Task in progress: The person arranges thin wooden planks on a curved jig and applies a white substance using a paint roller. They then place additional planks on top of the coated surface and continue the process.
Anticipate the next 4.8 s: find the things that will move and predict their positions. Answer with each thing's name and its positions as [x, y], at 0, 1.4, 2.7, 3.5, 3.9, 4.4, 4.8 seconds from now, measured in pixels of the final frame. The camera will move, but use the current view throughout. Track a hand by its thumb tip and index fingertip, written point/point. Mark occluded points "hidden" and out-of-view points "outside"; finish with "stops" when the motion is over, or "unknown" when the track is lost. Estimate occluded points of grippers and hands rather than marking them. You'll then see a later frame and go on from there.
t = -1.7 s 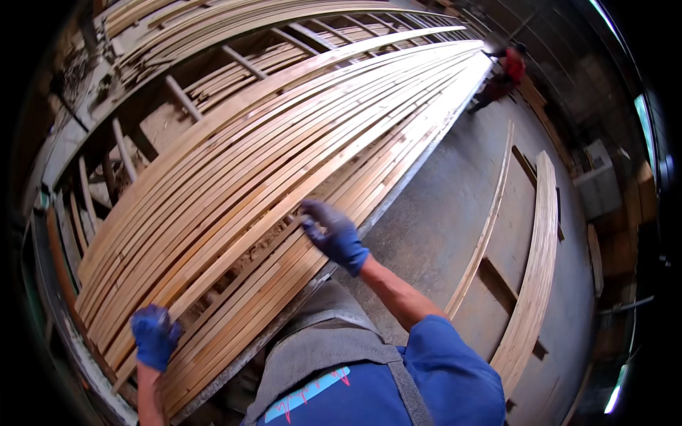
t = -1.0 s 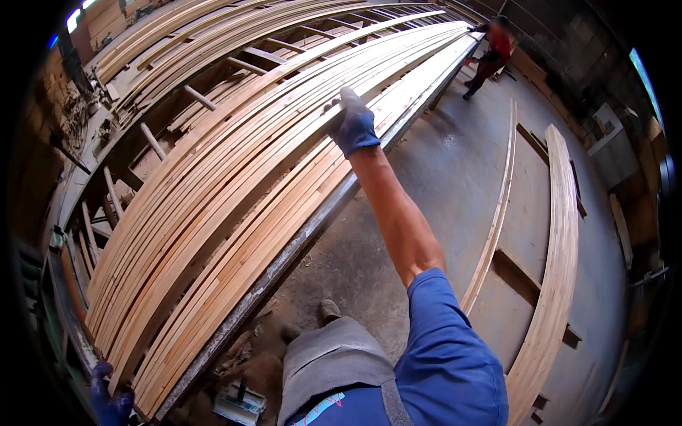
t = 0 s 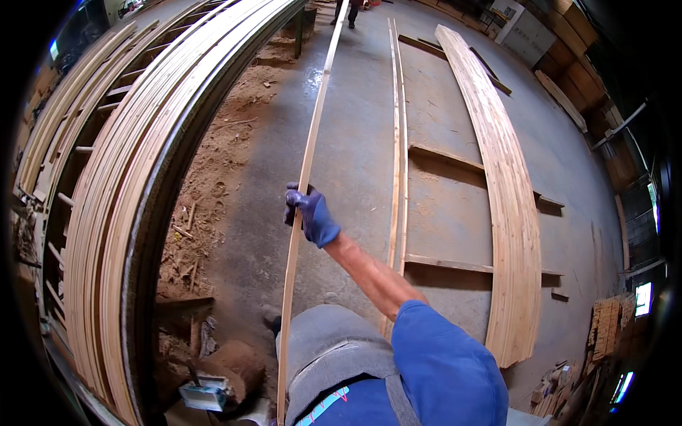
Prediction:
long thin wooden strip: [305, 181] [423, 254] stops
long thin wooden strip: [524, 181] [524, 181] [531, 279] [571, 284] [550, 308] stops
long thin wooden strip: [487, 176] [487, 176] [487, 176] [487, 176] [487, 176] [494, 303] [521, 278]
left hand: [274, 420]/[263, 416] [422, 390]/[421, 398] [491, 373]/[485, 381] [545, 342]/[539, 343] [505, 375]/[500, 378] [496, 380]/[491, 384] [514, 355]/[505, 354]
right hand: [292, 196]/[292, 190] [477, 354]/[471, 358] [529, 364]/[527, 366] [576, 355]/[575, 357] [544, 369]/[543, 369] [501, 373]/[492, 376] [519, 368]/[515, 371]

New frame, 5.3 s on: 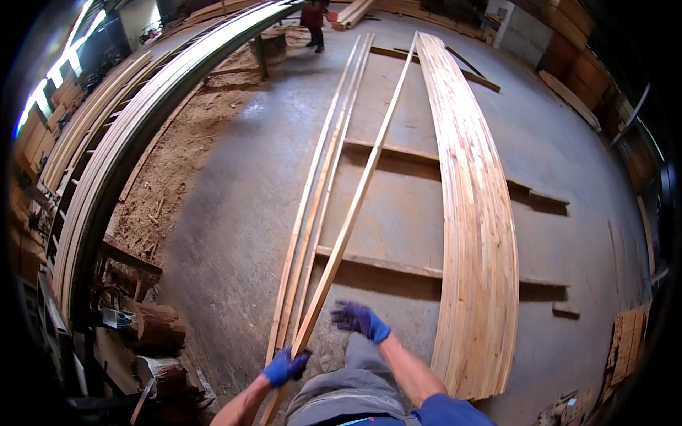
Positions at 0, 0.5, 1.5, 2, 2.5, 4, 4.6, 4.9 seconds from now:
long thin wooden strip: [360, 192] [329, 168] [174, 119] [129, 119] [102, 152] [106, 160] [93, 154] [93, 154]
left hand: [308, 357]/[307, 363] [234, 410]/[232, 408] [113, 298]/[112, 292] [78, 261]/[82, 261] [52, 253]/[55, 258] [69, 225]/[69, 226] [72, 196]/[73, 200] [77, 210]/[78, 215]
right hand: [344, 303]/[333, 305] [330, 169]/[326, 178] [155, 110]/[156, 114] [110, 115]/[111, 116] [94, 136]/[95, 140] [101, 172]/[108, 172] [103, 166]/[103, 165] [103, 168]/[103, 166]

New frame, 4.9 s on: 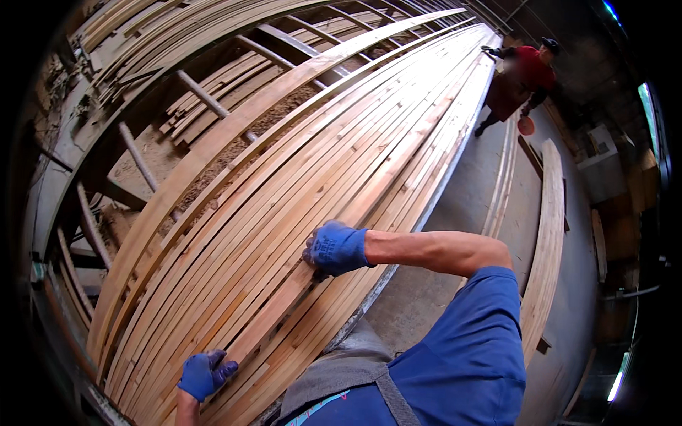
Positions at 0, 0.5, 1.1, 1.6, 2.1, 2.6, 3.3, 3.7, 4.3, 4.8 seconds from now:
long thin wooden strip: [247, 155] [247, 155] [247, 155] [221, 223] [246, 192] [248, 189] hidden hidden hidden hidden
long thin wooden strip: [314, 266] [300, 272] [237, 359] hidden hidden hidden hidden hidden hidden hidden
teal glue roller with hopper: outside outside outside outside outside outside outside outside outside [222, 359]
left hand: [235, 366]/[224, 358] [239, 351]/[226, 352] [243, 355]/[241, 361] [283, 401]/[246, 399] [193, 345]/[165, 336] [189, 343]/[164, 336] outside unknown
right hand: [323, 269]/[317, 255] [320, 265]/[314, 254] [201, 198]/[199, 186] [228, 209]/[242, 196] [208, 218]/[221, 216] [207, 323]/[192, 304] outside/[283, 425] [261, 419]/[257, 416] outside [252, 343]/[249, 336]

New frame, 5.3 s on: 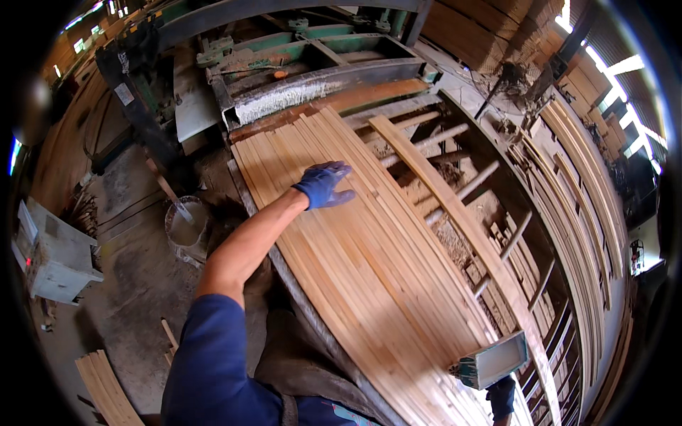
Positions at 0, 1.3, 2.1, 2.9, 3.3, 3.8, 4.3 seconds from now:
teal glue roller with hopper: [493, 361] [434, 296] [286, 107] [355, 104] [342, 109] [322, 104] [284, 124]
left hand: [351, 194]/[345, 168] [240, 273]/[246, 270] [234, 289]/[239, 292] [223, 325]/[227, 329] [213, 217]/[226, 222] [230, 158]/[248, 160] [238, 157]/[242, 152]
right hand: [492, 380]/[490, 384] [441, 329]/[444, 333] [289, 121]/[294, 132] [357, 123]/[363, 121] [350, 126]/[354, 134] [330, 123]/[334, 129] [287, 144]/[294, 150]

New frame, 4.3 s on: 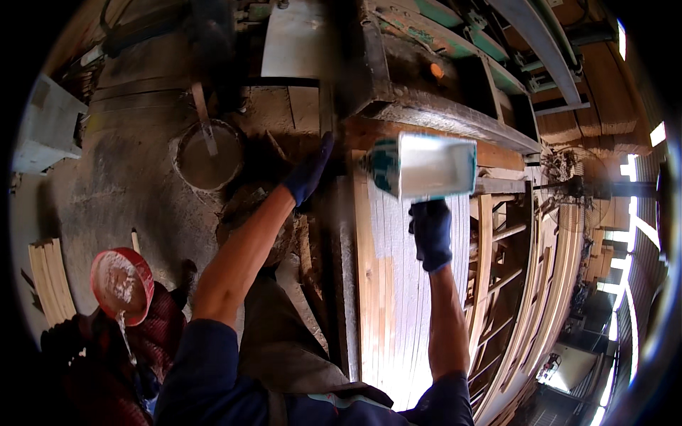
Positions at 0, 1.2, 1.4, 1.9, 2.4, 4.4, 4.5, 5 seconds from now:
teal glue roller with hopper: [424, 167] [400, 294] [393, 394] [426, 335] [462, 239] outside outside [428, 400]
left hand: [329, 150]/[330, 135] [313, 128]/[348, 151] [304, 134]/[324, 137] [332, 216]/[322, 197] [326, 222]/[323, 210] outside stops
right hand: [416, 199]/[415, 204] [392, 325]/[393, 325] [380, 411]/[381, 407] outside [447, 268]/[447, 265] outside outside [424, 405]/[428, 397]

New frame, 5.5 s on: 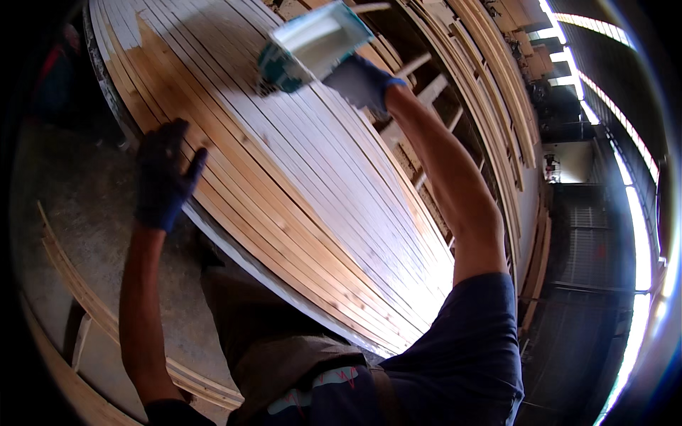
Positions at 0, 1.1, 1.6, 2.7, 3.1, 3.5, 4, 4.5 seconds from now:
teal glue roller with hopper: [314, 46] [478, 307] [476, 371] [441, 288] [455, 328] [472, 369] [481, 360] [484, 325]
left hand: [207, 154]/[195, 125] [414, 377]/[416, 375] [428, 359]/[432, 360] [429, 361]/[429, 360] [432, 370]/[431, 369] [453, 370]/[452, 368] stops
right hand: [334, 81]/[333, 78] [476, 319]/[475, 310] [474, 364]/[475, 360] [429, 295]/[429, 295] [453, 336]/[451, 334] [476, 369]/[472, 368] [479, 369]/[479, 367] [478, 331]/[474, 327]

